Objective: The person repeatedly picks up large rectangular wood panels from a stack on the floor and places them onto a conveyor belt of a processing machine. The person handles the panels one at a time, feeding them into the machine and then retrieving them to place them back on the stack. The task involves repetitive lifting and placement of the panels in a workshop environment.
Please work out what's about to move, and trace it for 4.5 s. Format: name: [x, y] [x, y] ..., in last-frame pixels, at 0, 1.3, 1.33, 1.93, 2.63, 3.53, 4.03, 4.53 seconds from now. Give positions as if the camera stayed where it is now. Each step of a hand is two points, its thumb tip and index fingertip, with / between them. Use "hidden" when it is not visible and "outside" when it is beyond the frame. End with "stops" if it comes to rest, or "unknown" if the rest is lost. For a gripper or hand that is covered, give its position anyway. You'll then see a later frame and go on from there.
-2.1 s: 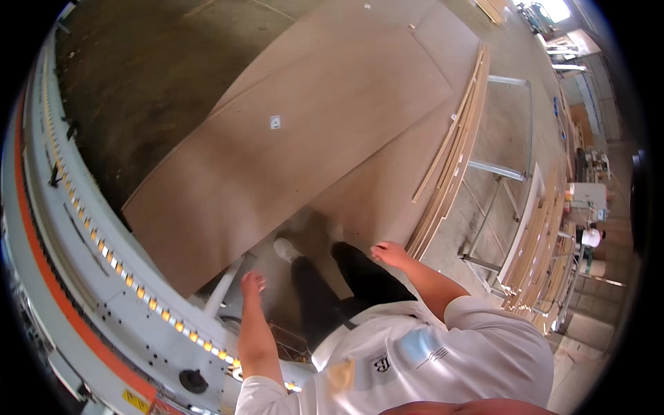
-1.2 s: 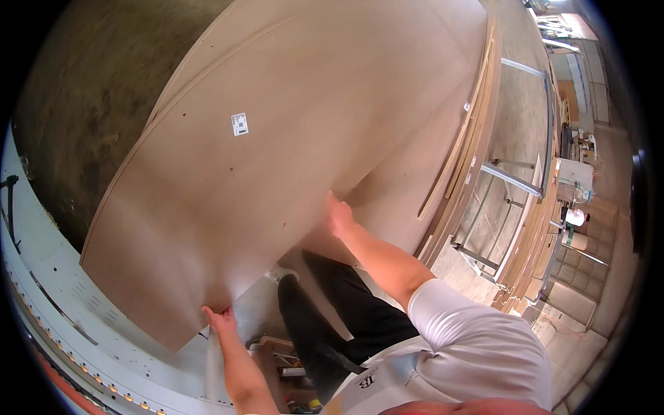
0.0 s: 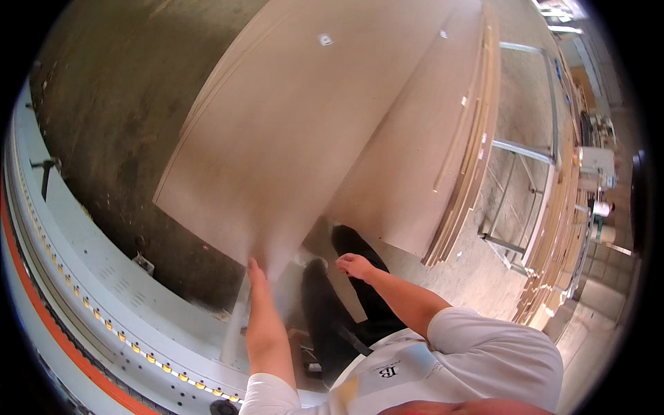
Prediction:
large brown wood panel: [316, 93] [463, 135] [463, 134] [452, 96] [443, 147] [429, 205] [354, 324] [355, 408]
left hand: [250, 256]/[255, 256] [430, 317]/[445, 298] [426, 317]/[442, 298] [405, 347]/[410, 325] [449, 337]/[438, 325] [416, 381]/[408, 368] outside outside
right hand: [338, 262]/[338, 263] [481, 301]/[472, 298] [479, 303]/[471, 301] [490, 369]/[482, 347] [520, 244]/[510, 242] [507, 296]/[492, 293] [425, 392]/[412, 391] [429, 370]/[423, 366]

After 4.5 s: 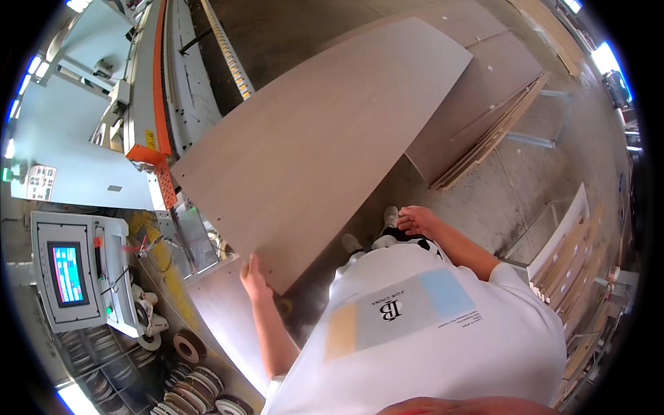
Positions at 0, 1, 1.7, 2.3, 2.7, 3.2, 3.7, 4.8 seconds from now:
large brown wood panel: [327, 145] [350, 131] [342, 118] [350, 112] [340, 123] [315, 147] [296, 146] [265, 86]
left hand: [254, 255]/[259, 258] [301, 238]/[276, 245] [318, 214]/[291, 217] [287, 227]/[263, 225] [269, 239]/[248, 234] [246, 252]/[228, 247] [239, 240]/[223, 233] [199, 183]/[194, 183]
right hand: [404, 210]/[400, 216] [426, 156]/[423, 155] [438, 103]/[430, 110] [462, 115]/[452, 123] [466, 132]/[452, 138] [454, 143]/[441, 151] [442, 127]/[432, 137] [394, 99]/[399, 109]

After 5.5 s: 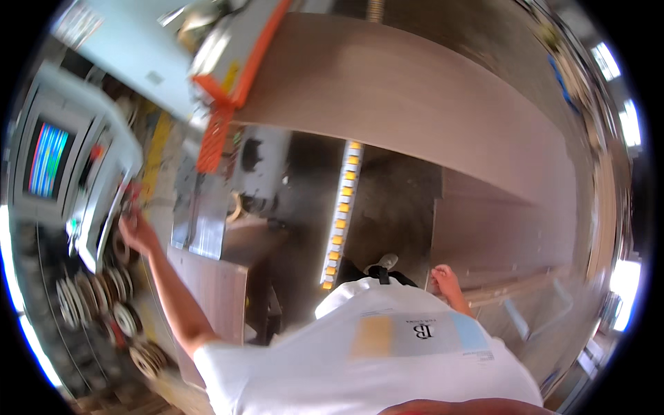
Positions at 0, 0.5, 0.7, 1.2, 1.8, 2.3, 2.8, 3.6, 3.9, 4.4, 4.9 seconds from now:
air blow gun with hose: [130, 207] [358, 209] [392, 208] [447, 236] [461, 261] [433, 235] [443, 255] [367, 310] [194, 288] [131, 223] [151, 207]
left hand: [136, 208]/[133, 211] [349, 215]/[342, 201] [381, 213]/[376, 200] [432, 237]/[431, 225] [442, 257]/[443, 247] [410, 238]/[408, 227] [414, 251]/[412, 240] [341, 301]/[340, 285] [202, 262]/[200, 259] [136, 205]/[131, 204] [159, 192]/[157, 192]
right hand: [434, 270]/[435, 270] [434, 277]/[432, 278] [426, 302]/[423, 305] [409, 308]/[409, 308] [425, 310]/[421, 310] [433, 313]/[428, 313] [436, 308]/[430, 308] [463, 259]/[456, 263] [420, 271]/[418, 275] [423, 292]/[421, 291] [424, 303]/[420, 305]

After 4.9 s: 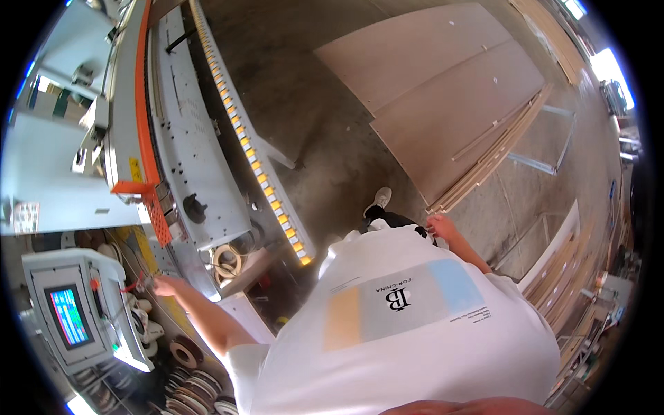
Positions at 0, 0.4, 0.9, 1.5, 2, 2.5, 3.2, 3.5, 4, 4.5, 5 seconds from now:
notched brown wood panel: [420, 57] [420, 57] [420, 57] [408, 49] [423, 43] [432, 35] [472, 58] [483, 65] [408, 121] [340, 178] [394, 144]
left hand: [155, 272]/[154, 273] [310, 164]/[308, 160] [364, 152]/[363, 151] [377, 125]/[358, 119] [364, 107]/[355, 111] [362, 95]/[357, 103] [394, 143]/[395, 149] [378, 168]/[379, 175] [319, 253]/[322, 258] [236, 305]/[249, 310] [263, 295]/[241, 299]
right hand: [428, 220]/[427, 225] [433, 202]/[432, 205] [446, 210]/[442, 214] [415, 276]/[408, 278] [408, 271]/[405, 277] [412, 264]/[410, 267] [433, 238]/[431, 242] [457, 181]/[453, 186] [451, 150]/[441, 156] [401, 206]/[389, 215] [424, 188]/[419, 198]

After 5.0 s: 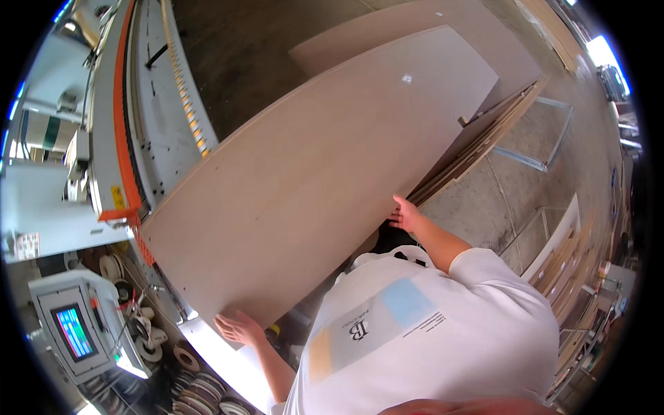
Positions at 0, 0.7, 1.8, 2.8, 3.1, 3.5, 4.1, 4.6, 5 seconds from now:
notched brown wood panel: [337, 166] [336, 144] [275, 235] [239, 232] [234, 199] [222, 128] [316, 45] outside outside
left hand: [237, 311]/[218, 315] [263, 289]/[241, 295] [233, 303]/[218, 301] [213, 285]/[200, 284] [196, 262]/[184, 262] [185, 239]/[175, 238] [255, 254]/[268, 253] [290, 240]/[300, 238] [291, 245]/[298, 241]
right hand: [394, 195]/[392, 204] [438, 146]/[430, 152] [471, 175]/[454, 181] [442, 155]/[430, 165] [423, 134]/[416, 143] [409, 115]/[410, 127] [391, 74]/[390, 80] [360, 66]/[357, 69] [394, 199]/[399, 200]

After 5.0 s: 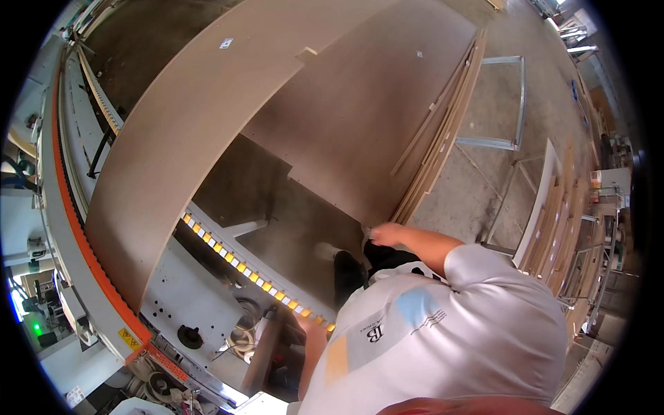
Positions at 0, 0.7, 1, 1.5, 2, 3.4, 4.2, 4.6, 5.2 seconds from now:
brown wood panel with drilled holes: [322, 109] [322, 109] [322, 109] [322, 109] [322, 109] [322, 109] [346, 81] [350, 80] [365, 61]
left hand: [294, 313]/[299, 304] [276, 301]/[280, 295] [277, 296]/[274, 294] [326, 262]/[315, 253] [389, 302]/[385, 298] [393, 265]/[392, 264] [323, 178]/[323, 183] [322, 166]/[320, 171] [311, 177]/[312, 184]
right hand: [373, 245]/[379, 242] [413, 232]/[410, 235] [431, 228]/[429, 230] [457, 237]/[455, 240] [516, 140]/[521, 146] [463, 266]/[462, 267] [449, 263]/[445, 266] [452, 260]/[447, 259] [421, 155]/[420, 161]

